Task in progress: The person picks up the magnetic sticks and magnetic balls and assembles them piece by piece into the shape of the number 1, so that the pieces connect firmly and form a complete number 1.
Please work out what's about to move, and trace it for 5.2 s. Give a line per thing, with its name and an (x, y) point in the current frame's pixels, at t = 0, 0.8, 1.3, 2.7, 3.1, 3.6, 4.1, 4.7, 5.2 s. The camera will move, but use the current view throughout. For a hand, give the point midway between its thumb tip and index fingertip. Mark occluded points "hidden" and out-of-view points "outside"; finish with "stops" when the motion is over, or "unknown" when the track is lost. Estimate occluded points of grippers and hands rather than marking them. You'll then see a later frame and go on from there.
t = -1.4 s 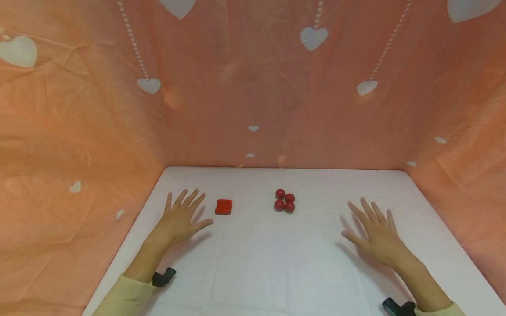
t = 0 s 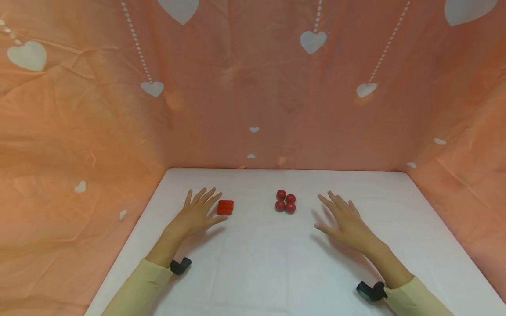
red magnetic stick: (226, 202) (226, 202) (226, 202) (228, 202) (229, 200) (232, 198) (240, 199) (249, 202) (257, 206)
left hand: (221, 206) (226, 202) (226, 199) (224, 201) (225, 201) (228, 200) (236, 201) (245, 204) (253, 209)

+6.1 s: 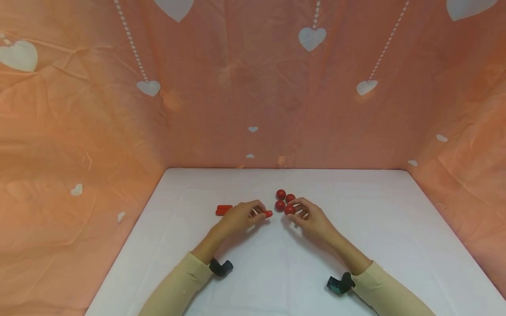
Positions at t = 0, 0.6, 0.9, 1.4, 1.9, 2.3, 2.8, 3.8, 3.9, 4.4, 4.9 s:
red magnetic stick: (266, 214) (273, 220) (275, 220) (276, 221) (276, 222) (280, 222) stops
left hand: (263, 217) (269, 222) (271, 223) (271, 225) (272, 225) (270, 223) (267, 216) (276, 205) stops

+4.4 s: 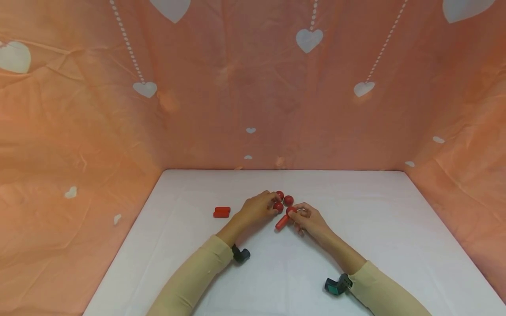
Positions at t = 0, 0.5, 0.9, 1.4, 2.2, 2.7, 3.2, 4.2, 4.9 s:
red magnetic ball: (278, 207) (276, 210) (272, 211) (268, 215) (267, 222) (269, 227) stops
left hand: (277, 208) (274, 210) (270, 212) (265, 217) (265, 224) (266, 228) (268, 230) stops

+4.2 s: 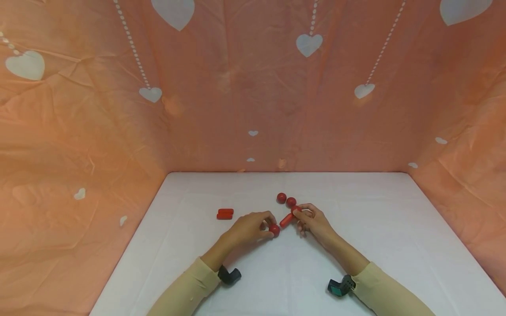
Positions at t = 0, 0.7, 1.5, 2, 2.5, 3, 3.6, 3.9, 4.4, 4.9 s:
right hand: (291, 211) (291, 212) (291, 212) (292, 215) (293, 214) (287, 219) (280, 224) stops

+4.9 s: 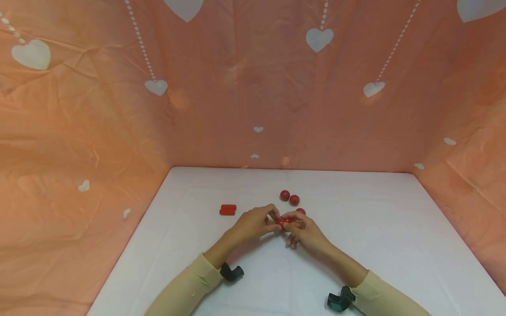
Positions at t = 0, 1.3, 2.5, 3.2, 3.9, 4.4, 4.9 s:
red magnetic stick: (229, 207) hidden (231, 208) (232, 206) (241, 201) (251, 206) (261, 211)
left hand: (277, 225) (248, 203) (229, 207) (229, 207) (239, 202) (249, 206) (258, 214)

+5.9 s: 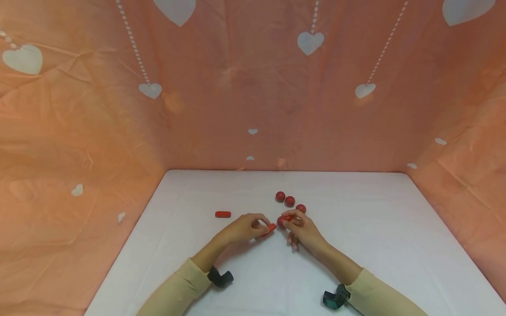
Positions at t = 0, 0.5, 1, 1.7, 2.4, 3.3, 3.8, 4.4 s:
left hand: (267, 231) (269, 231) (271, 230) (270, 229) (267, 214) (273, 198) (275, 198) (277, 198)

